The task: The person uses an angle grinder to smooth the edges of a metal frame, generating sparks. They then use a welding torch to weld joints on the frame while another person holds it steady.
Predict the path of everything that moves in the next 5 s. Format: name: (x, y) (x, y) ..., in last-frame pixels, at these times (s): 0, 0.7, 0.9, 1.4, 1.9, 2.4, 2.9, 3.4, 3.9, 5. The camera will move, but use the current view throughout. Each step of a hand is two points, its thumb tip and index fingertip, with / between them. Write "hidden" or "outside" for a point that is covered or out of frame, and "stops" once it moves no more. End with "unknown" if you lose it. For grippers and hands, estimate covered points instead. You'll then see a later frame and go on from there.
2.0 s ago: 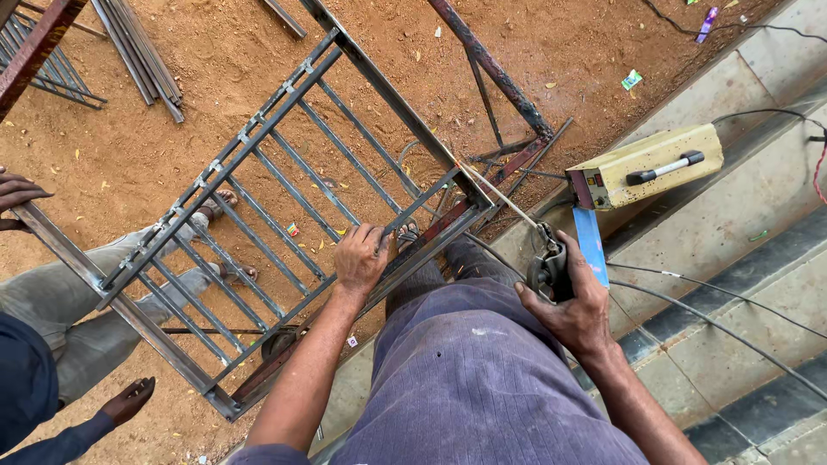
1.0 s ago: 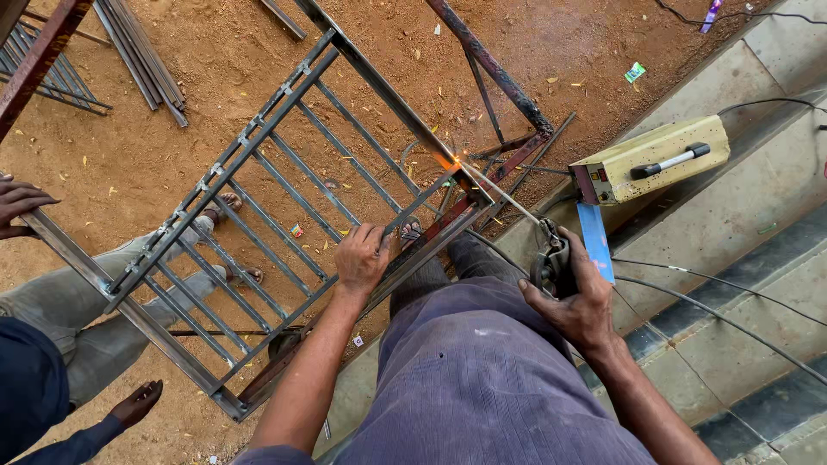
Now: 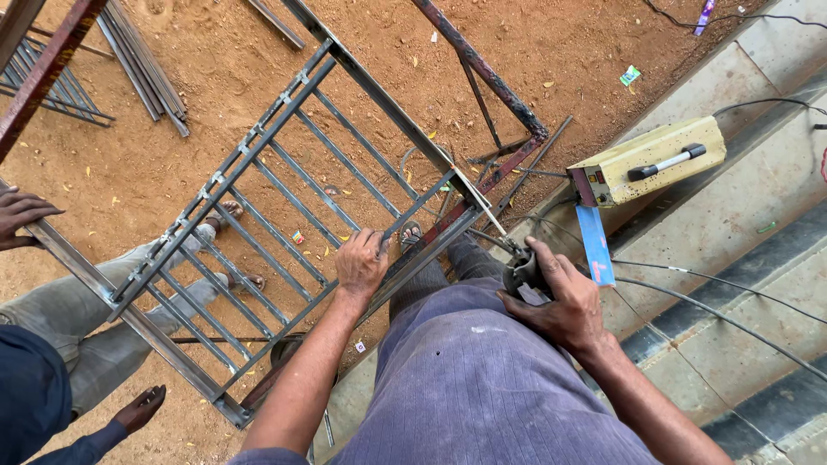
welding electrode holder with rod: (522, 270) (546, 258) (549, 255) (545, 257) (546, 259) (551, 258) stops
right hand: (507, 296)/(536, 236) (520, 281)/(559, 224) (520, 281)/(557, 224) (519, 285)/(556, 228) (518, 286)/(556, 230) (524, 281)/(556, 228) (526, 277)/(563, 223) (529, 277)/(565, 222) (529, 283)/(563, 226) (528, 283)/(558, 226)

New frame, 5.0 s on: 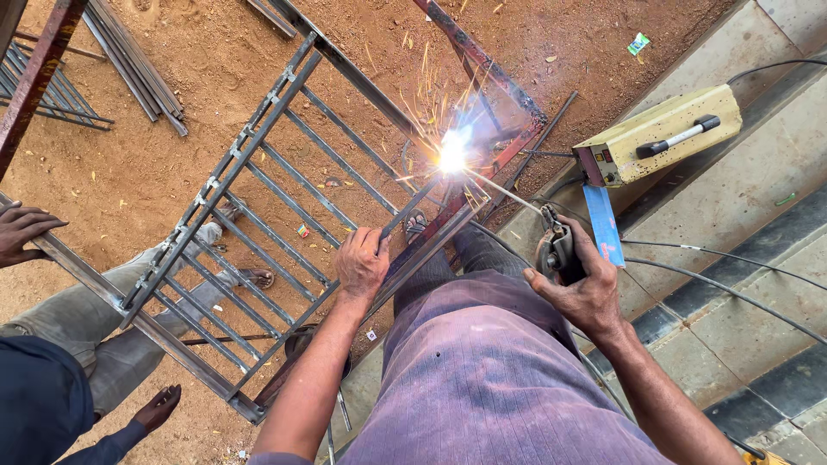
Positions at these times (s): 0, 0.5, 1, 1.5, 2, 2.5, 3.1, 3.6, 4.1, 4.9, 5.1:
welding electrode holder with rod: (557, 245) (566, 239) (572, 231) (564, 224) (571, 212) (538, 228) (517, 269) (503, 273) (529, 235) (561, 110) (550, 99)
barred steel grille panel: (282, 217) (282, 216) (283, 218) (314, 215) (281, 224) (289, 233) (286, 240) (288, 238) (281, 245) (288, 251) (286, 253)
left hand: (387, 241)/(380, 231) (386, 239)/(380, 233) (390, 240)/(382, 231) (397, 238)/(391, 230) (375, 262)/(353, 243) (325, 314)/(320, 303) (337, 310)/(331, 298) (344, 308)/(337, 295) (346, 306)/(331, 298) (336, 326)/(328, 317) (336, 330)/(328, 320)
right hand: (529, 275)/(559, 217) (537, 265)/(572, 210) (541, 258)/(580, 205) (542, 247)/(577, 195) (539, 238)/(573, 183) (507, 255)/(544, 202) (485, 287)/(521, 233) (472, 291)/(508, 237) (501, 241)/(530, 192) (541, 112)/(563, 72) (531, 103)/(550, 62)

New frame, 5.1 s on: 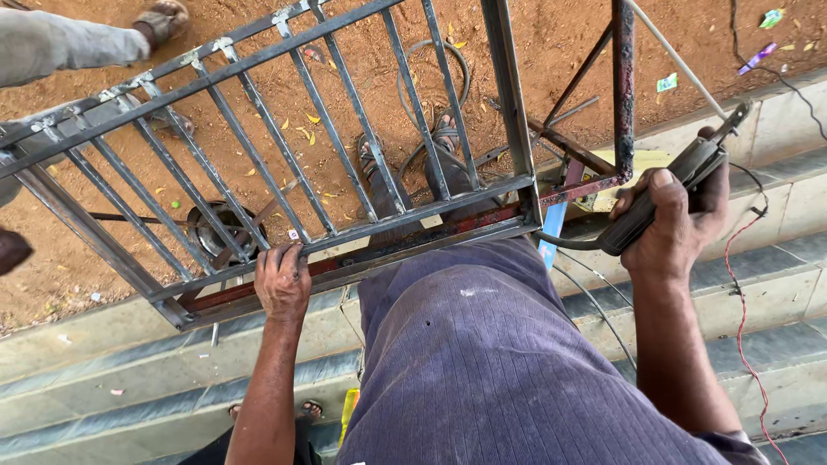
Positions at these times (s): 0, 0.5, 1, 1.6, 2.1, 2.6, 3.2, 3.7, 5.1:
welding electrode holder with rod: (675, 181) (672, 174) (661, 162) (658, 166) (645, 156) (644, 155) (645, 156) (644, 155) (644, 168)
barred steel grille panel: (269, 150) (268, 148) (289, 139) (296, 130) (299, 141) (308, 142) (307, 145) (307, 145) (296, 143)
left hand: (302, 257)/(299, 246) (301, 257)/(296, 247) (336, 229)/(301, 217) outside outside (333, 10)/outside (340, 13)/outside (337, 5)/outside outside
right hand: (661, 177)/(696, 140) (663, 168)/(691, 136) (631, 167)/(670, 138) (635, 163)/(663, 144) (619, 157)/(645, 140) (618, 153)/(640, 142) (618, 155)/(642, 139) (616, 156)/(642, 137) (590, 190)/(661, 134)

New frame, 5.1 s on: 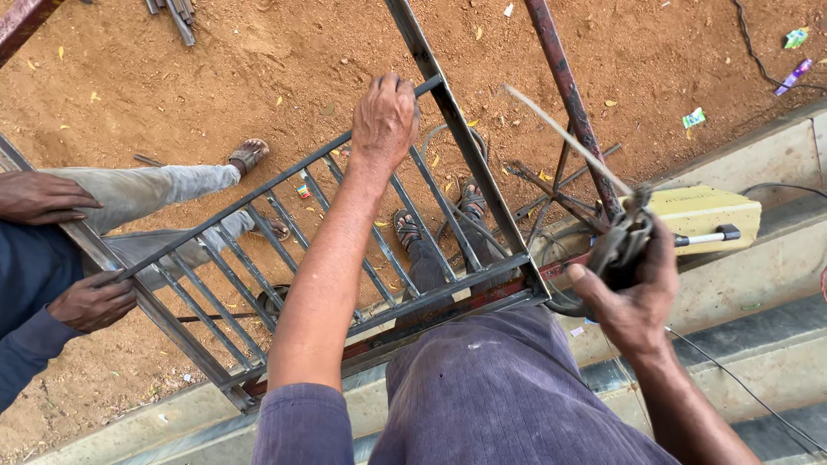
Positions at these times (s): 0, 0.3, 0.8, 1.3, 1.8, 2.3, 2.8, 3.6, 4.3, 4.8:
welding electrode holder with rod: (620, 243) (611, 220) (550, 201) (547, 198) stops
left hand: (409, 94)/(406, 83) (409, 91)/(406, 84) (404, 110)/(392, 98) (401, 114)/(392, 104) (402, 113)/(394, 108) (400, 113)/(393, 108) (402, 113)/(394, 108) (400, 111)/(393, 110) (392, 108)/(387, 104) (400, 111)/(390, 105)
right hand: (573, 268)/(631, 209) (559, 252)/(613, 188) (512, 229)/(565, 157) (508, 227)/(559, 156) (509, 225)/(560, 156) (508, 225)/(559, 156) (511, 224)/(558, 158) (512, 222)/(560, 162) (515, 220)/(558, 164) (508, 223)/(555, 164)

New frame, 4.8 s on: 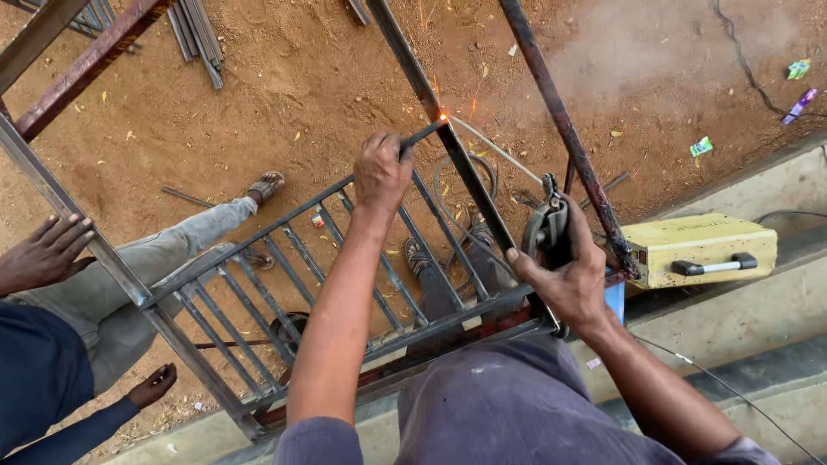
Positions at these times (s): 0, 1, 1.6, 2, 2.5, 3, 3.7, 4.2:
welding electrode holder with rod: (548, 229) (540, 229) (557, 232) (597, 230) (610, 255) (609, 332) outside (570, 394)
left hand: (410, 148)/(400, 143) (408, 148)/(400, 144) (408, 154)/(399, 150) (369, 171)/(352, 165) (295, 208)/(290, 193) (293, 195)/(280, 192) (281, 199)/(283, 184) (224, 225)/(218, 226)
right hand: (513, 254)/(556, 197) (507, 253)/(549, 195) (521, 254)/(568, 201) (554, 251)/(595, 210) (565, 270)/(609, 239) (565, 332)/(613, 314) (563, 464)/outside (530, 368)/(587, 382)

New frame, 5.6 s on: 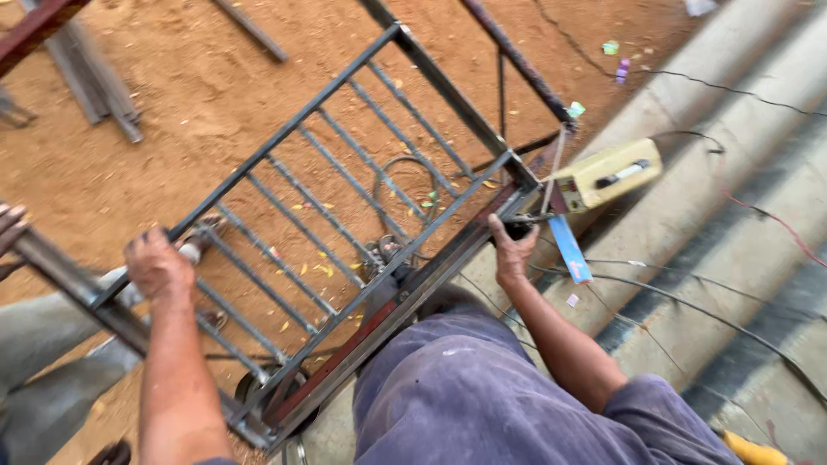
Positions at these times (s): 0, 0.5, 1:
left hand: (179, 238)/(162, 229) (176, 234)/(160, 218) (213, 306)/(179, 296)
right hand: (493, 215)/(522, 213) (497, 225)/(520, 215) (488, 234)/(532, 231)

